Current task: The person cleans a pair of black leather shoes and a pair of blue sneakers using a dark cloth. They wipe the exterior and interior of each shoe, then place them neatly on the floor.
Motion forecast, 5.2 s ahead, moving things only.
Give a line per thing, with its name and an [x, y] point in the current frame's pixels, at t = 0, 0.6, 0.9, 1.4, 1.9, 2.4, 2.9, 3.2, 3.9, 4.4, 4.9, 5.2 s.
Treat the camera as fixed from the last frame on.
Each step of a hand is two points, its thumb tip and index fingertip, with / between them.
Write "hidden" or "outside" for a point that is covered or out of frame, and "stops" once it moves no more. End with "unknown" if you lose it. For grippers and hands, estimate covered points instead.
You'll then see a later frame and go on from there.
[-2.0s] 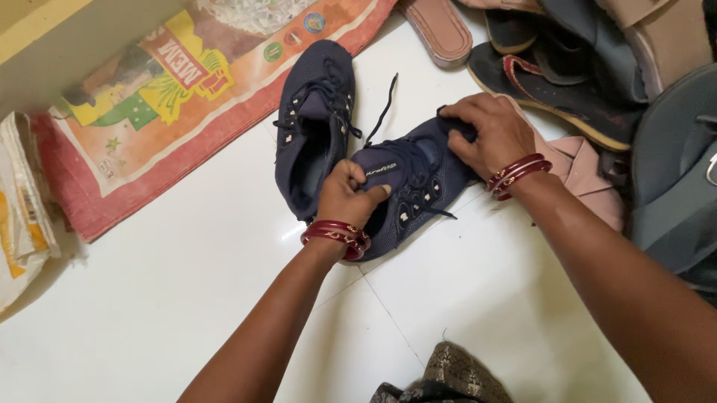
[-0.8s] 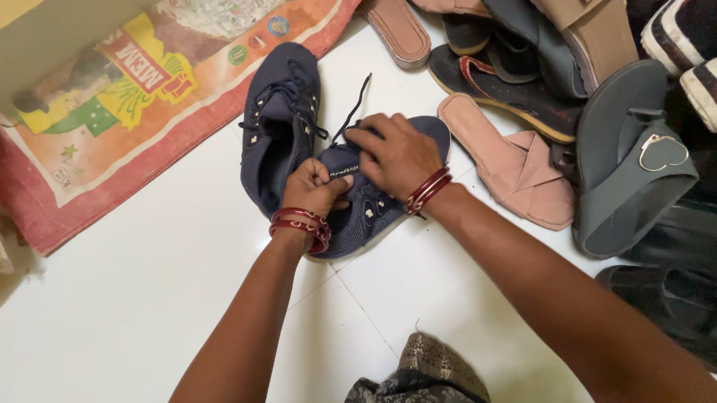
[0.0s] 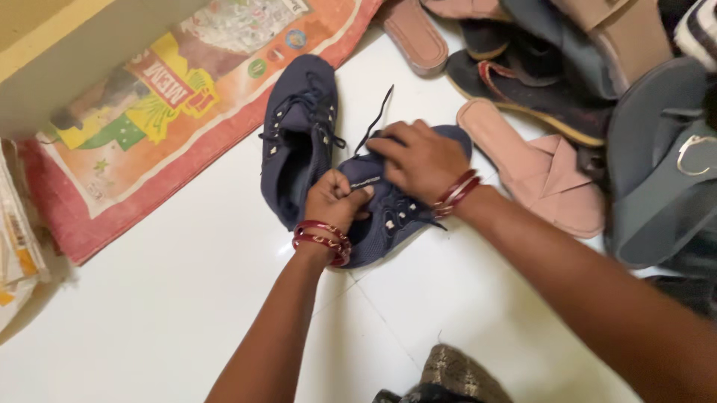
navy blue lace-up sneaker: [392, 199] [392, 200] [398, 194] [399, 200] [398, 206] [402, 198] [396, 199] [400, 195] [403, 195] [405, 190] [432, 207] [431, 190]
dark cloth: [387, 146] [385, 161] [453, 138] [388, 195] [428, 161] [456, 185] [380, 159] [463, 175] [472, 153] [432, 234] [501, 252] [557, 234]
left hand: [369, 188]/[347, 192] [371, 188]/[349, 192] [370, 187]/[347, 192] [366, 189]/[353, 190] [367, 192]/[353, 193] [367, 191]/[354, 192] [365, 191]/[351, 192] [365, 190]/[351, 193] [362, 189]/[350, 192] [370, 186]/[352, 191] [396, 189]/[380, 178] [418, 144]/[423, 128]
right hand: [390, 169]/[373, 147] [394, 179]/[376, 159] [455, 152]/[441, 130] [392, 206]/[376, 187] [425, 176]/[417, 154] [447, 189]/[439, 170] [390, 177]/[376, 158] [454, 163]/[445, 143] [467, 144]/[463, 123] [429, 232]/[427, 208] [491, 255]/[499, 229] [549, 233]/[558, 205]

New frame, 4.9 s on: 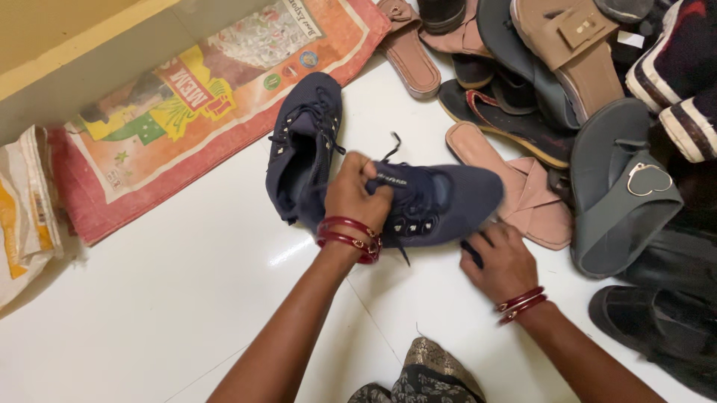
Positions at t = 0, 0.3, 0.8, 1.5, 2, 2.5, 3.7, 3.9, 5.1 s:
navy blue lace-up sneaker: [412, 204] [411, 185] [402, 223] [394, 217] [347, 123] outside outside outside [99, 137]
dark cloth: [474, 251] [520, 235] [494, 187] [439, 167] outside hidden hidden hidden outside
left hand: [382, 187]/[369, 176] [402, 146]/[406, 132] [433, 187]/[417, 179] [416, 178]/[385, 195] [293, 44]/[336, 84] outside unknown
right hand: [465, 254]/[473, 231] [514, 234]/[522, 210] [490, 173]/[501, 153] [448, 134]/[446, 128] [285, 21]/outside unknown

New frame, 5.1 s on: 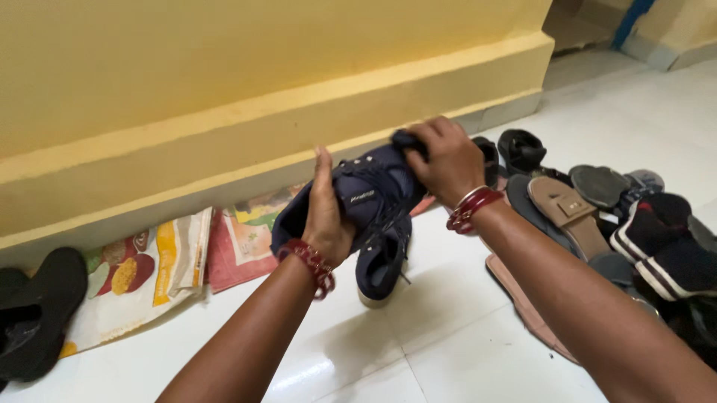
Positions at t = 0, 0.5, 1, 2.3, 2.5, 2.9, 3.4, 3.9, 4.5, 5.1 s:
navy blue lace-up sneaker: [364, 199] [316, 209] [323, 218] [315, 203] [312, 185] [361, 229] [415, 265] [429, 286] [422, 290] [425, 291]
dark cloth: [410, 143] [315, 163] [368, 150] [343, 261] [347, 247] [433, 141] [470, 198] [421, 242] [416, 240] [442, 259]
left hand: [320, 150]/[373, 161] [282, 165]/[327, 164] [298, 195]/[330, 190] [254, 196]/[287, 179] [255, 183]/[288, 167] [333, 203]/[355, 205] [441, 277]/[423, 279] [438, 294]/[432, 278] [425, 296]/[425, 297] [429, 297]/[430, 297]
right hand: [407, 151]/[410, 134] [318, 176]/[318, 146] [366, 159]/[365, 138] [338, 277]/[328, 248] [352, 251]/[339, 224] [433, 155]/[437, 133] [466, 209]/[471, 188] [425, 253]/[423, 236] [412, 243]/[411, 229] [444, 268]/[440, 253]

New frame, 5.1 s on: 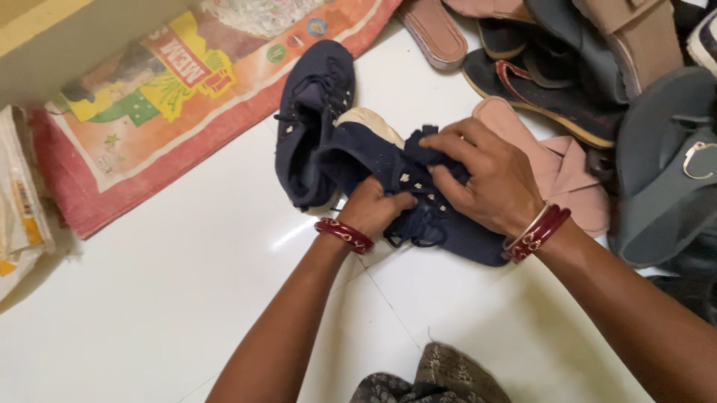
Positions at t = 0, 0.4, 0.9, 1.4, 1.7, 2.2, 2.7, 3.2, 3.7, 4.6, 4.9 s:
navy blue lace-up sneaker: [409, 190] [417, 202] [420, 194] [420, 190] [417, 189] [416, 192] [428, 176] [430, 197] [404, 207] [433, 217] [451, 194]
dark cloth: [431, 151] [344, 131] [401, 135] [409, 136] [467, 174] [423, 143] [549, 116] [483, 136] [518, 136] [554, 169] [536, 182]
left hand: [415, 200]/[416, 196] [424, 191]/[421, 174] [422, 189]/[422, 185] [416, 192]/[421, 186] [417, 193]/[420, 193] [415, 194]/[417, 190] [448, 201]/[433, 184] [462, 229]/[463, 182] [410, 248]/[440, 232] [448, 265]/[447, 264] [447, 223]/[448, 218]
right hand: [434, 166]/[426, 141] [354, 147]/[338, 126] [401, 158]/[389, 136] [411, 160]/[398, 142] [466, 194]/[453, 175] [423, 160]/[411, 139] [535, 111]/[541, 88] [481, 127]/[493, 119] [511, 116]/[518, 108] [548, 159]/[559, 144] [534, 167]/[541, 155]

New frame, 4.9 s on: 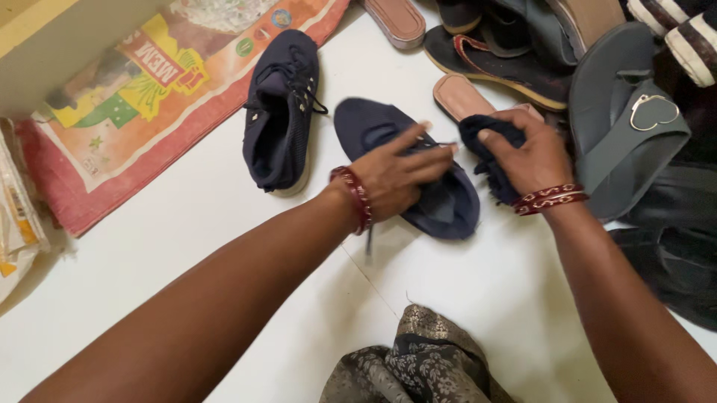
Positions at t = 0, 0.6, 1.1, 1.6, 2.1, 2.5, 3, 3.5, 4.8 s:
navy blue lace-up sneaker: [408, 168] [406, 165] [400, 183] [392, 175] [400, 182] [399, 180] [403, 181] [400, 183] [367, 168]
dark cloth: [491, 148] [461, 163] [473, 149] [384, 125] [400, 117] [431, 178] [384, 167] [440, 148] [448, 149]
left hand: [406, 195]/[408, 191] [410, 200]/[412, 162] [373, 188]/[369, 169] [362, 189]/[352, 150] [359, 178]/[363, 155] [360, 183]/[359, 155] [365, 186]/[360, 157] [360, 186]/[358, 159] [351, 172]/[342, 140]
right hand: [486, 134]/[493, 122] [452, 170]/[455, 152] [458, 142]/[462, 128] [390, 140]/[377, 122] [399, 135]/[390, 113] [428, 187]/[416, 170] [387, 185]/[379, 162] [431, 162]/[425, 138] [439, 148]/[438, 123]

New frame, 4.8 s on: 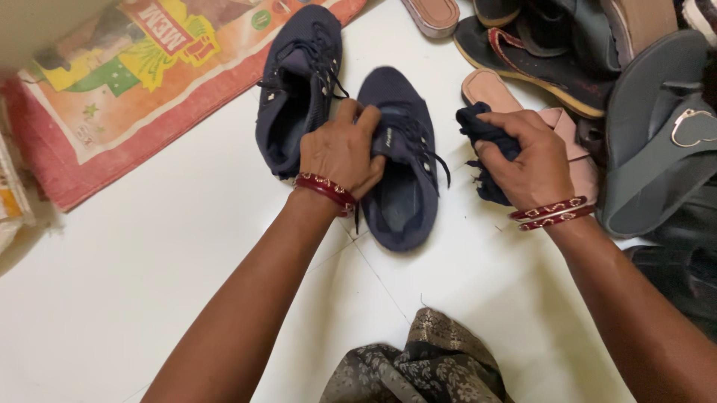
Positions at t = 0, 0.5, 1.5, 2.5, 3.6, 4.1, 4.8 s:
navy blue lace-up sneaker: [398, 159] [392, 146] [391, 150] [360, 167] [451, 200] [438, 210] [438, 210]
navy blue lace-up sneaker: [298, 90] [298, 90] [298, 90] [298, 90] [298, 90] [298, 90] [311, 133]
dark cloth: [488, 148] [435, 182] [453, 176] [457, 112] [424, 76] [407, 136] [339, 94]
left hand: [379, 162]/[374, 126] [377, 141]/[369, 128] [346, 149]/[363, 139] [315, 159]/[331, 126] [419, 199]/[431, 150] [291, 177]/[307, 159] [274, 183]/[273, 130]
right hand: [478, 145]/[480, 119] [433, 191]/[423, 166] [436, 168]/[425, 159] [460, 118]/[449, 97] [435, 99]/[421, 78] [423, 150]/[401, 136] [347, 104]/[342, 86]

